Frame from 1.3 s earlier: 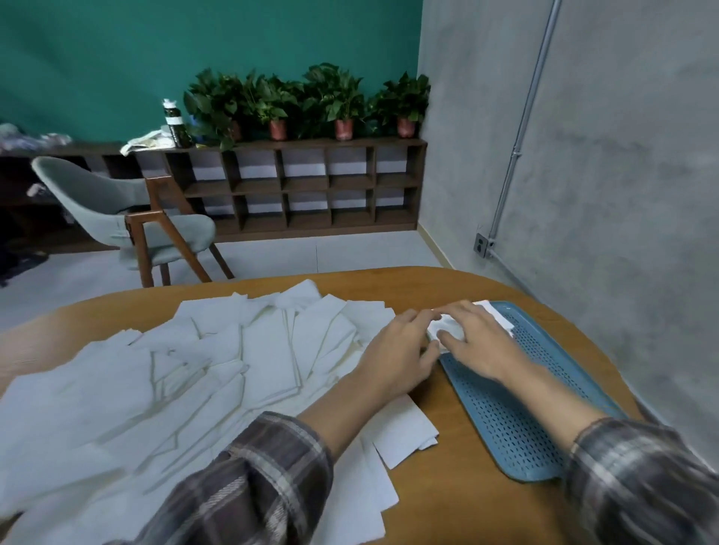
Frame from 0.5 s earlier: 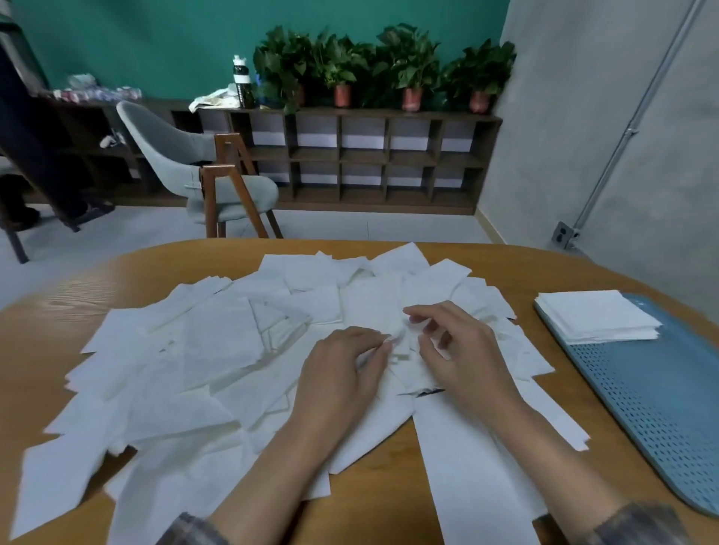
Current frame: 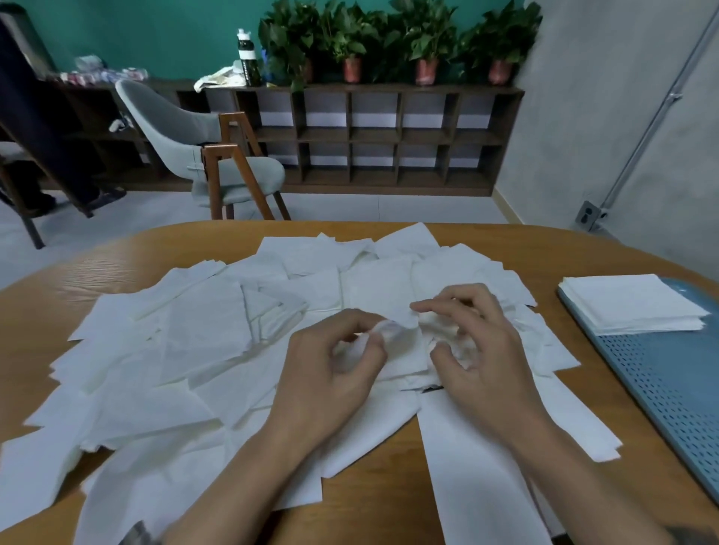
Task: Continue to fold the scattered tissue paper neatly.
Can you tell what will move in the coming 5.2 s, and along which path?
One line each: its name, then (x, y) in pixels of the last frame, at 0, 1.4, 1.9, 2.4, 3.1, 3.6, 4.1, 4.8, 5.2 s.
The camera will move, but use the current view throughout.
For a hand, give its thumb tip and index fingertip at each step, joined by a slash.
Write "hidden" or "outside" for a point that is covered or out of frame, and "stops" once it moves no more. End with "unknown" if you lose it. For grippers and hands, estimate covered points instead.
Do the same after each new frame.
stack of folded white tissues: (407, 343) (435, 295) (445, 319) (408, 351) (404, 364) (415, 346) (428, 333) (452, 339) (433, 365)
white tissue sheet: (477, 472) (477, 472) (477, 472) (477, 472) (477, 472) (477, 472) (489, 486) (435, 390) (429, 366)
left hand: (377, 332)/(391, 335) (392, 352)/(397, 348) (408, 349)/(386, 302) (370, 337)/(379, 334) (392, 346)/(388, 302) (389, 336)/(376, 309) (438, 443)/(452, 440) (393, 345)/(409, 341) (391, 337)/(393, 338)
right hand: (436, 342)/(412, 309) (465, 315)/(445, 279) (440, 316)/(444, 311) (429, 332)/(416, 324) (418, 341)/(415, 316) (435, 337)/(422, 328) (454, 320)/(440, 313) (445, 362)/(437, 345) (444, 356)/(439, 317)

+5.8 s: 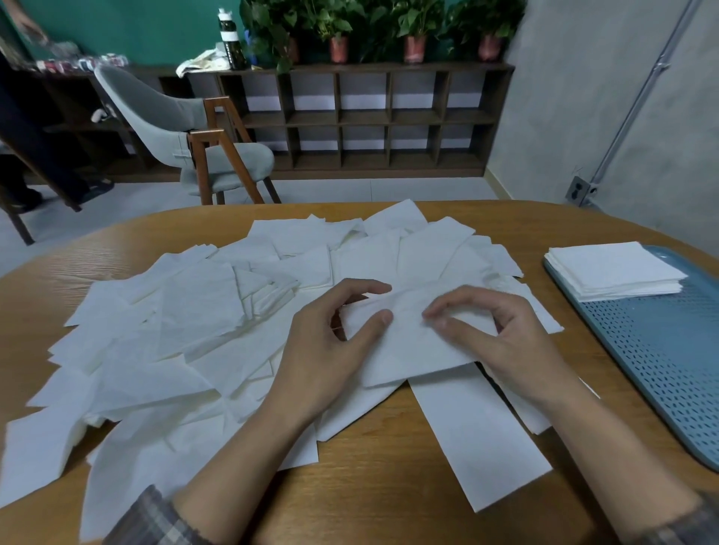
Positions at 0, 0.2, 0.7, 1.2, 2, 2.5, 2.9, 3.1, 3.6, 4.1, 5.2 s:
stack of folded white tissues: (418, 335) (426, 320) (428, 312) (421, 300) (426, 333) (425, 331) (418, 326) (427, 310) (436, 307) (443, 314) (411, 337)
white tissue sheet: (477, 435) (477, 435) (482, 420) (444, 346) (424, 339) (423, 332) hidden hidden hidden hidden hidden
white tissue sheet: (354, 407) (354, 407) (354, 407) (354, 407) (354, 407) (354, 407) (354, 407) (354, 407) (376, 374) (387, 378) (406, 344)
left hand: (386, 312)/(389, 291) (392, 326)/(394, 297) (441, 392)/(443, 393) (403, 326)/(415, 324) (380, 308)/(390, 305) (383, 307)/(389, 298) (389, 312)/(385, 281) (402, 328)/(379, 267) (405, 365)/(394, 366) (410, 327)/(397, 324) (393, 316)/(385, 297)
right hand: (435, 321)/(425, 315) (450, 311)/(432, 302) (450, 301)/(433, 300) (451, 308)/(447, 299) (444, 303)/(430, 292) (439, 301)/(438, 257) (430, 317)/(425, 293) (453, 301)/(438, 290) (455, 301)/(436, 291) (411, 336)/(408, 332) (416, 331)/(431, 252)

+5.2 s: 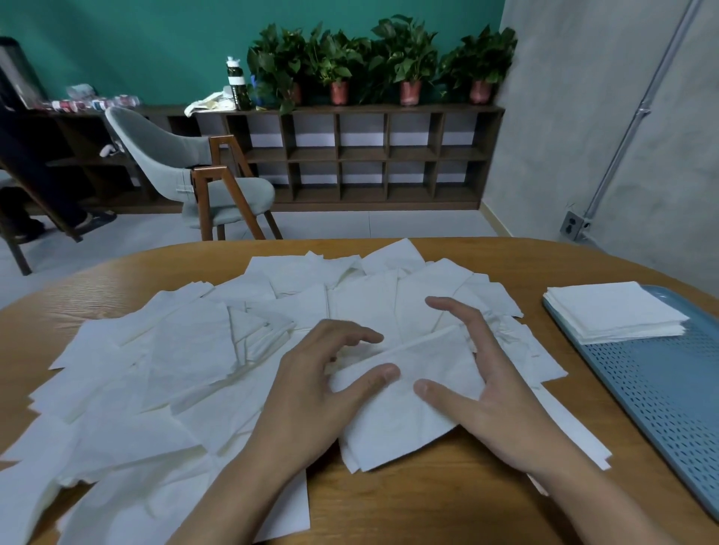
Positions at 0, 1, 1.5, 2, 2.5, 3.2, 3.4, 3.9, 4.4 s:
stack of folded white tissues: (410, 388) (467, 341) (469, 341) (425, 349) (431, 372) (426, 380) (423, 381) (424, 374) (426, 375)
white tissue sheet: (364, 303) (367, 318) (380, 329) (422, 380) (427, 375) (427, 378) (424, 376) hidden hidden
left hand: (391, 365)/(383, 343) (362, 358)/(370, 351) (377, 360)/(383, 345) (419, 383)/(431, 360) (378, 358)/(374, 333) (392, 364)/(375, 355) (388, 364)/(376, 350) (375, 345)/(372, 355) (383, 356)/(391, 351)
right hand: (414, 380)/(429, 298) (489, 338)/(472, 325) (485, 337)/(467, 321) (435, 345)/(420, 350) (452, 342)/(437, 337) (469, 329)/(457, 338) (460, 328)/(455, 314) (442, 359)/(427, 345) (446, 357)/(435, 335)

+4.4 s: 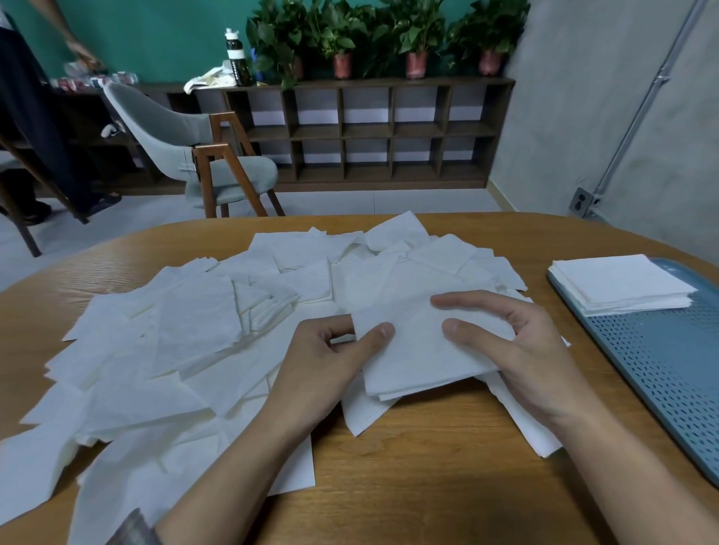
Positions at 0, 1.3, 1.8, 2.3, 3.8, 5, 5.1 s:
stack of folded white tissues: (427, 343) (459, 299) (431, 319) (414, 338) (470, 295) (410, 335) (408, 335)
white tissue sheet: hidden (402, 352) (408, 351) (413, 338) hidden hidden hidden
left hand: (385, 324)/(393, 320) (379, 355)/(400, 339) (364, 324)/(378, 308) (380, 322)/(365, 292) (383, 329)/(383, 327) (386, 326)/(380, 292) (383, 325)/(376, 290)
right hand: (447, 325)/(437, 304) (475, 304)/(457, 280) (459, 307)/(425, 303) (426, 332)/(429, 280) (488, 302)/(475, 277) (431, 326)/(421, 312) (432, 324)/(419, 312)

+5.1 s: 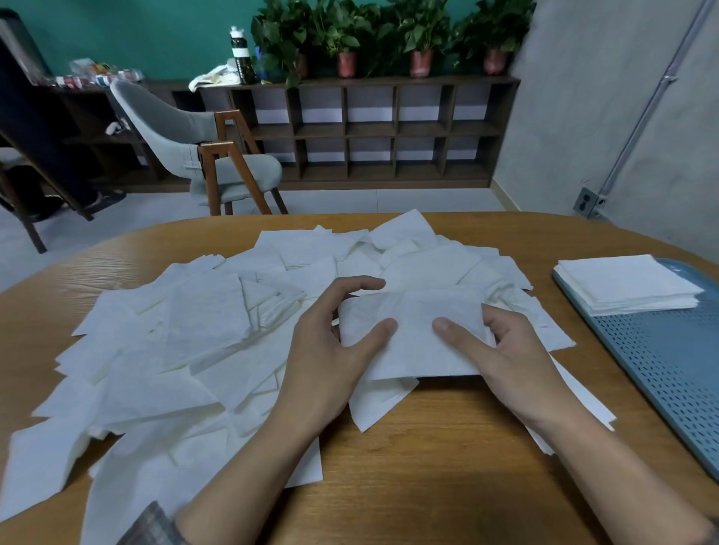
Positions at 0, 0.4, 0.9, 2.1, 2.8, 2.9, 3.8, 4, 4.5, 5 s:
stack of folded white tissues: (416, 333) (419, 339) (427, 328) (489, 279) (470, 291) (469, 292) (438, 329) (423, 336) (425, 339) (427, 327)
left hand: (391, 323)/(384, 287) (401, 327)/(391, 290) (392, 318)/(374, 275) (410, 333)/(406, 326) (397, 337)/(398, 349) (392, 333)/(389, 346) (404, 328)/(388, 289) (393, 312)/(377, 286) (409, 323)/(388, 294) (395, 315)/(373, 270)
right hand: (440, 321)/(426, 310) (436, 321)/(425, 294) (450, 325)/(459, 266) (508, 288)/(497, 263) (491, 298)/(475, 274) (488, 301)/(472, 277) (443, 322)/(435, 320) (440, 331)/(434, 289) (436, 321)/(448, 259) (449, 324)/(448, 277)

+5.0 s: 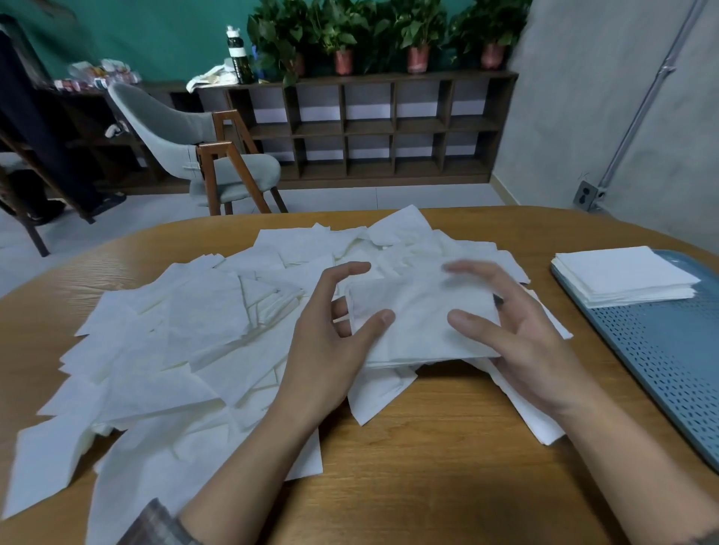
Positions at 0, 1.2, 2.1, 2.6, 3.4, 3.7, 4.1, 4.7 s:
stack of folded white tissues: (422, 320) (459, 295) (456, 290) (420, 336) (425, 333) (419, 323) (456, 295) (457, 293)
white tissue sheet: hidden (417, 345) (419, 320) (413, 341) (425, 333) hidden hidden hidden
left hand: (392, 309)/(369, 266) (399, 340)/(400, 346) (430, 334)/(406, 301) (393, 317)/(383, 301) (400, 311)/(385, 270) (391, 310)/(370, 264) (416, 367)/(407, 337) (418, 349)/(413, 335)
right hand: (445, 317)/(443, 271) (476, 298)/(460, 275) (456, 306)/(451, 305) (445, 321)/(429, 295) (461, 293)/(476, 227) (434, 327)/(424, 307) (470, 301)/(457, 272) (471, 298)/(458, 270)

